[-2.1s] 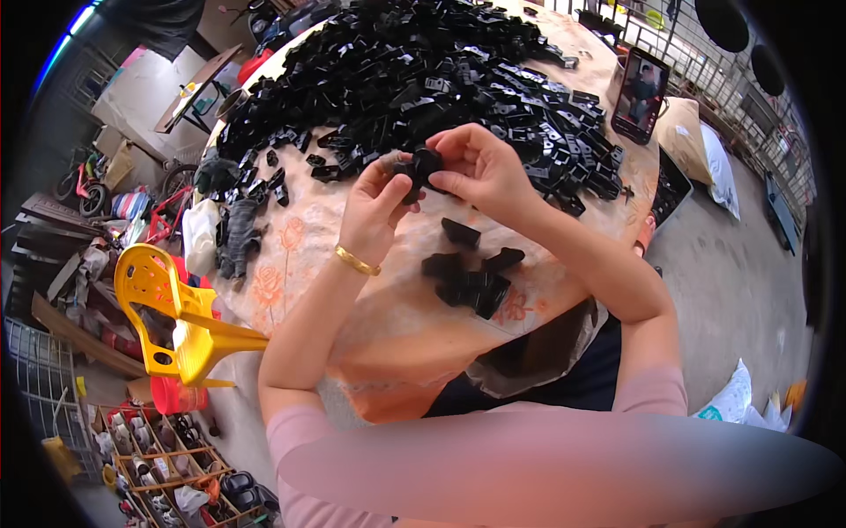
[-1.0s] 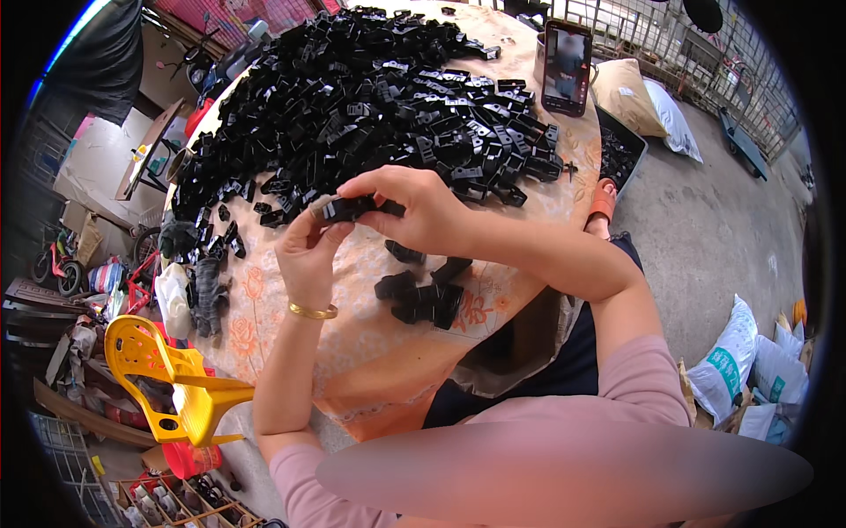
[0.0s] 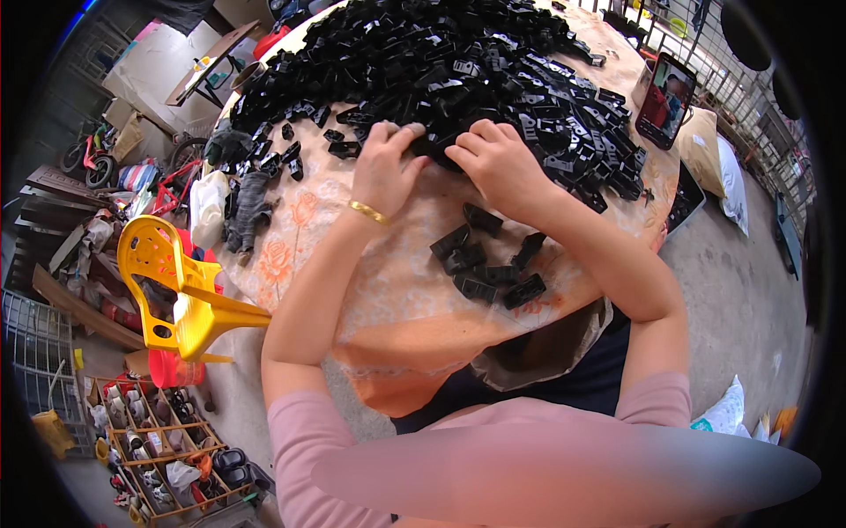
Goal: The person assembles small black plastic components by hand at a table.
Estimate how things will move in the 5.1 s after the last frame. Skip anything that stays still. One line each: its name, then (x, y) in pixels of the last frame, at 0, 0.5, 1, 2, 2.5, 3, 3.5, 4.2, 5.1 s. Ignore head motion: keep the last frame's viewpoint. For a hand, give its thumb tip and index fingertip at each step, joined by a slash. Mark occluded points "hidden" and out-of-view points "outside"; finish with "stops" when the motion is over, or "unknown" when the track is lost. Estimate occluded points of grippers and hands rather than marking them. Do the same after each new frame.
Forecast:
black plastic clip: hidden hidden (451, 153) (459, 161) (433, 208) (437, 214) (437, 214) (437, 214) hidden
black plastic clip: hidden hidden hidden hidden hidden (472, 166) (449, 162) (451, 162) (450, 221)
left hand: (422, 154)/(420, 137) (415, 166)/(419, 144) (446, 174)/(441, 145) (446, 171)/(429, 127) (449, 222)/(442, 208) (451, 176)/(459, 154) (438, 179)/(433, 152) (438, 172)/(422, 129) (463, 206)/(461, 194)
right hand: (472, 171)/(457, 155) (468, 144)/(470, 125) (452, 170)/(444, 136) (456, 183)/(449, 153) (488, 151)/(491, 140) (496, 171)/(483, 154) (458, 179)/(448, 153) (448, 182)/(447, 146) (526, 167)/(494, 153)

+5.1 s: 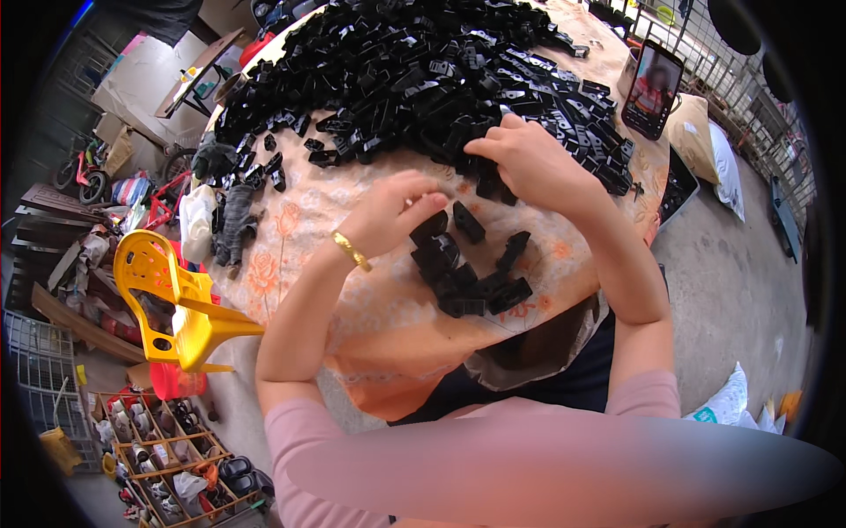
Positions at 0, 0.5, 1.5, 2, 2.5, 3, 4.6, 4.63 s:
black plastic clip: hidden hidden (452, 138) (444, 140) (438, 146) (417, 212) stops
left hand: (443, 210)/(441, 198) (461, 172)/(460, 151) (439, 151)/(432, 119) (439, 157)/(438, 135) (427, 146)/(428, 124) (438, 198)/(433, 190) (445, 150)/(438, 118) (446, 149)/(439, 117)
right hand: (507, 166)/(474, 154) (486, 146)/(468, 133) (468, 139)/(460, 121) (465, 150)/(451, 128) (442, 181)/(434, 150) (502, 169)/(485, 160) (458, 149)/(449, 115) (457, 149)/(449, 115)

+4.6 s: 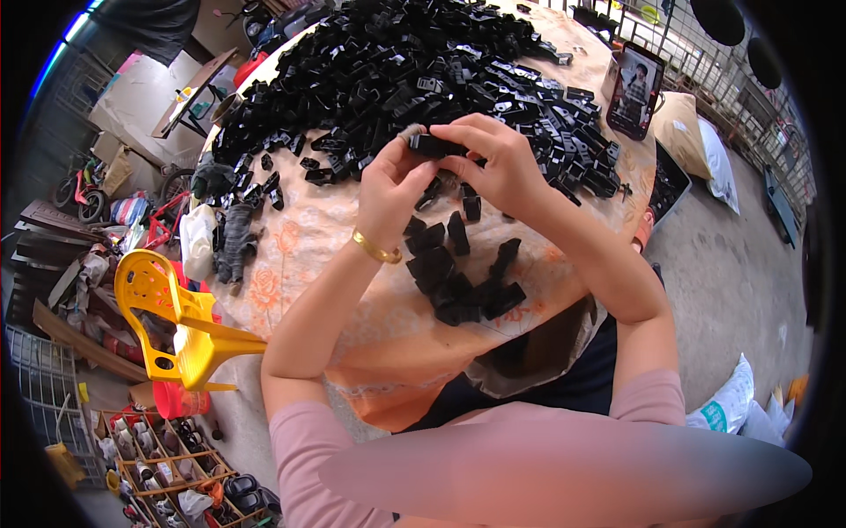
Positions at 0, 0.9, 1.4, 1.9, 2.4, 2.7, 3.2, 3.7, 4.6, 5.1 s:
black plastic clip: hidden (465, 198) (436, 156) (423, 146) (420, 153) (418, 154) hidden hidden hidden hidden
left hand: (436, 163)/(427, 133) (422, 185)/(428, 170) (404, 175)/(409, 157) (414, 154)/(409, 135) (427, 159)/(416, 132) (421, 158)/(417, 137) (452, 213)/(437, 193) (395, 170)/(390, 152) (419, 167)/(406, 135) (425, 187)/(420, 135)
right hand: (446, 162)/(436, 130) (481, 199)/(457, 187) (455, 168)/(446, 138) (438, 163)/(433, 134) (432, 170)/(428, 137) (424, 182)/(425, 132) (446, 200)/(424, 182) (446, 187)/(424, 144) (432, 178)/(425, 149) (433, 184)/(415, 154)

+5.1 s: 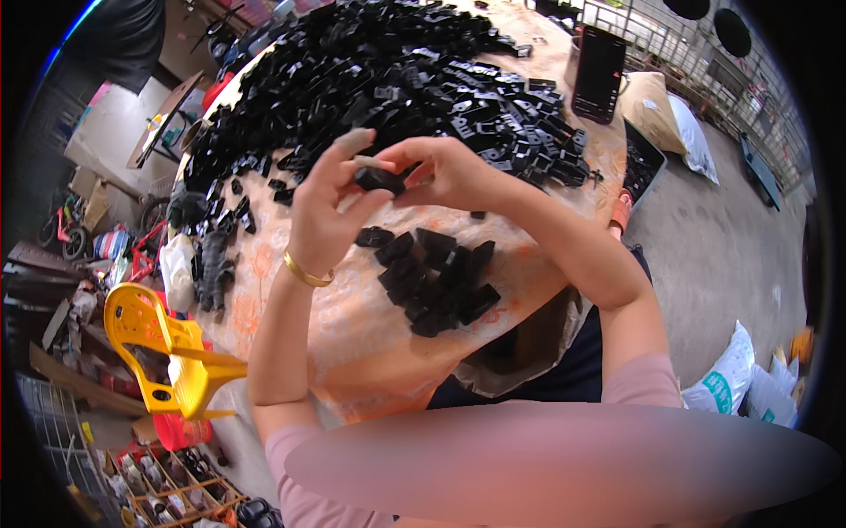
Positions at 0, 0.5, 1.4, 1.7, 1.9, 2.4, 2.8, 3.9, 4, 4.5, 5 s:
black plastic clip: hidden hidden (389, 209) (391, 162) (389, 168) (387, 163) (386, 165) (428, 232) stops
left hand: (392, 196)/(383, 144) (383, 183)/(376, 174) (354, 175)/(353, 159) (354, 158)/(359, 136) (361, 159)/(370, 145) (383, 179)/(379, 154) (384, 180)/(372, 148) (392, 185)/(395, 165) (388, 184)/(391, 164) (396, 181)/(384, 159) (377, 170)/(359, 154)
right hand: (402, 192)/(380, 163) (403, 202)/(383, 190) (408, 214)/(398, 202) (413, 160)/(395, 145) (411, 157)/(392, 145) (409, 161)/(388, 154) (408, 168)/(388, 153) (440, 169)/(422, 164) (440, 174)/(425, 168) (403, 165)/(396, 131) (398, 179)/(392, 158)

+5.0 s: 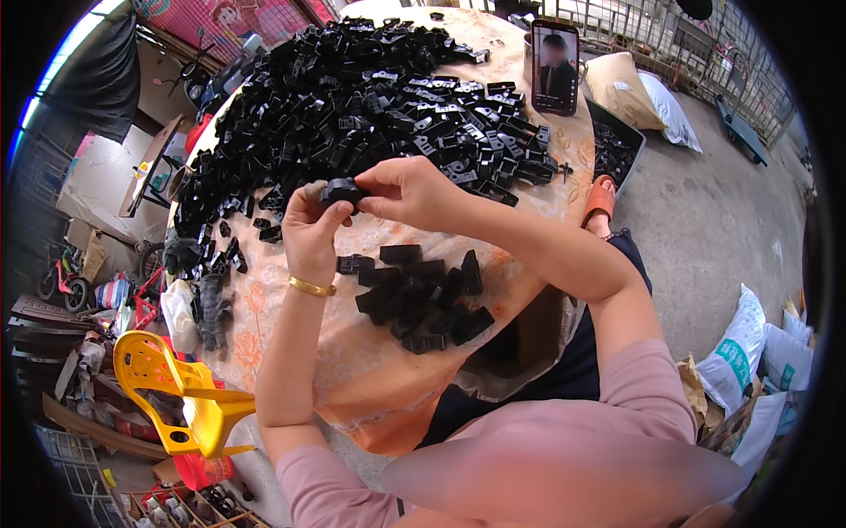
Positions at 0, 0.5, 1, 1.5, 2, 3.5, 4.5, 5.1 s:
black plastic clip: (342, 193) (349, 194) (341, 205) (347, 199) (320, 209) (351, 262) hidden hidden
black plastic clip: hidden hidden hidden hidden hidden (351, 182) (358, 204) hidden
left hand: (345, 203)/(326, 189) (350, 206)/(332, 177) (348, 221)/(328, 193) (346, 210)/(319, 169) (334, 211)/(313, 173) (353, 197)/(346, 173) (369, 213)/(361, 185) (379, 212)/(379, 198)
right hand: (364, 208)/(357, 188) (371, 211)/(367, 188) (366, 222)/(360, 199) (356, 217)/(353, 182) (371, 173)/(368, 156) (366, 193)/(368, 171) (365, 235)/(365, 213) (420, 159)/(426, 143)

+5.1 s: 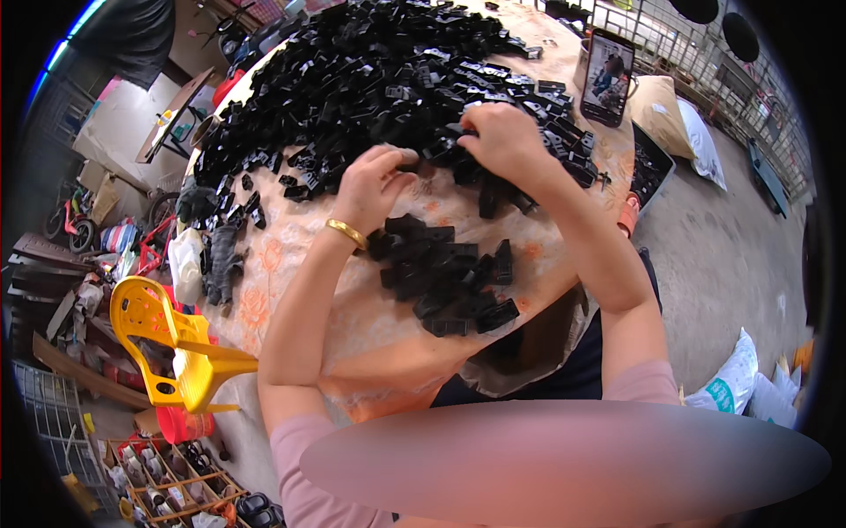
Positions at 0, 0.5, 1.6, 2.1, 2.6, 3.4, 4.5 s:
black plastic clip: hidden (408, 168) (396, 154) (392, 165) (387, 162) (388, 173) hidden
left hand: (414, 187)/(417, 172) (400, 188)/(396, 172) (376, 159)/(382, 137) (371, 165)/(381, 153) (382, 176)/(381, 152) (384, 172)/(368, 133) (395, 162)/(390, 144)
right hand: (463, 141)/(471, 126) (424, 142)/(420, 128) (415, 165)/(406, 138) (412, 173)/(396, 140) (406, 176)/(394, 142) (408, 188)/(406, 154) (426, 162)/(411, 155)

